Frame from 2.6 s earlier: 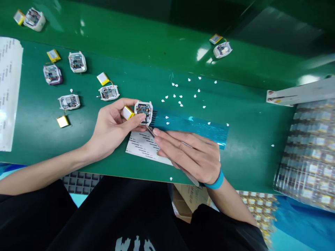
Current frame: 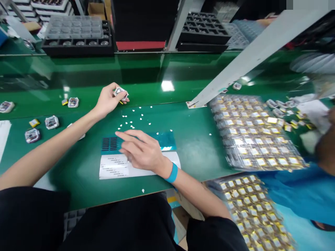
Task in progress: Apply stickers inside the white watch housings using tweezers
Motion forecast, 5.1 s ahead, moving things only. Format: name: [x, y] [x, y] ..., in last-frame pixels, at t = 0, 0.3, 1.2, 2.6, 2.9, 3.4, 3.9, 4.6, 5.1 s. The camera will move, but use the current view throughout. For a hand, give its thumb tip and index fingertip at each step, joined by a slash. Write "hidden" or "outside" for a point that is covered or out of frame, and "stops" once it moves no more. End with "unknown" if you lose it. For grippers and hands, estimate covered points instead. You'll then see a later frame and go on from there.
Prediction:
white watch housing with yellow battery: [121, 93] [108, 140] [108, 153] [111, 151] [112, 154] [109, 157] [116, 168] [119, 165] [119, 164]
metal tweezers: hidden [128, 146] [125, 153] [126, 157] [118, 165] [124, 150] [148, 136] [147, 157] [148, 153]
left hand: [127, 93]/[126, 96] [112, 139]/[117, 131] [113, 149]/[117, 149] [115, 152]/[111, 148] [116, 155]/[114, 151] [113, 154]/[111, 156] [121, 165]/[123, 164] [121, 162]/[125, 161] [121, 161]/[125, 161]
right hand: [121, 148]/[120, 148] [122, 144]/[120, 142] [123, 148]/[114, 149] [129, 147]/[116, 145] [123, 154]/[113, 149] [113, 152]/[116, 152] [136, 138]/[132, 155] [141, 155]/[140, 170] [146, 148]/[140, 157]

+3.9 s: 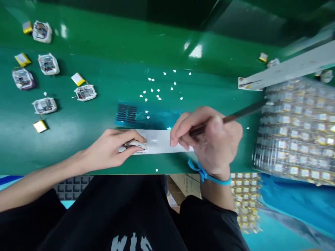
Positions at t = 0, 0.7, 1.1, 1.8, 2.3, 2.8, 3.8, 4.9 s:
white watch housing with yellow battery: [134, 145] [136, 141] [136, 140] [136, 138] [136, 138] [118, 122] [127, 138] [116, 103]
metal tweezers: [225, 120] [175, 140] [180, 136] [171, 135] [170, 134] [210, 129] [172, 111] [148, 148]
left hand: [141, 143]/[143, 143] [140, 139]/[144, 138] [140, 139]/[144, 138] [137, 147]/[148, 132] [136, 147]/[148, 131] [116, 122]/[127, 118] [123, 127]/[133, 130] [120, 107]/[112, 108]
right hand: [198, 118]/[169, 139] [168, 136]/[161, 153] [180, 130]/[165, 138] [162, 129]/[148, 134] [160, 129]/[146, 136] [180, 129]/[167, 117] [162, 106]/[149, 91] [138, 132]/[128, 127]

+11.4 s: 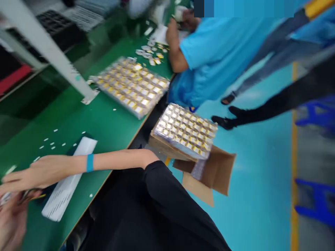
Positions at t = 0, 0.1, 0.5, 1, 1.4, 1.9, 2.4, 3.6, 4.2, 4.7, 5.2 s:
white watch housing with yellow battery: hidden [5, 208] outside outside [2, 226] [2, 227] [11, 225] [14, 220] [8, 230] [2, 232] outside
metal tweezers: hidden hidden hidden [18, 218] [17, 215] [19, 214] [28, 216] hidden [24, 229] [4, 209] [2, 208]

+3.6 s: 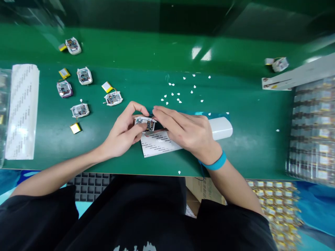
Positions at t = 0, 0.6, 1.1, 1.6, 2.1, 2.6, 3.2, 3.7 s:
white watch housing with yellow battery: [145, 124] [141, 129] [143, 129] [151, 135] [148, 128] [147, 130] [162, 157] [159, 153]
metal tweezers: hidden [151, 145] [175, 117] [193, 123] [175, 132] [181, 123] [210, 125] [198, 143]
left hand: [149, 124]/[146, 117] [149, 127]/[142, 126] [151, 130]/[142, 127] [155, 134]/[152, 130] [154, 130]/[152, 127] [154, 132]/[152, 130] [162, 157]/[161, 156] [160, 151]/[159, 151]
right hand: [167, 119]/[152, 113] [162, 129]/[147, 120] [147, 125]/[147, 123] [168, 121]/[162, 135] [152, 127]/[152, 125] [148, 128]/[156, 132] [217, 109]/[187, 130] [192, 139]/[182, 150]

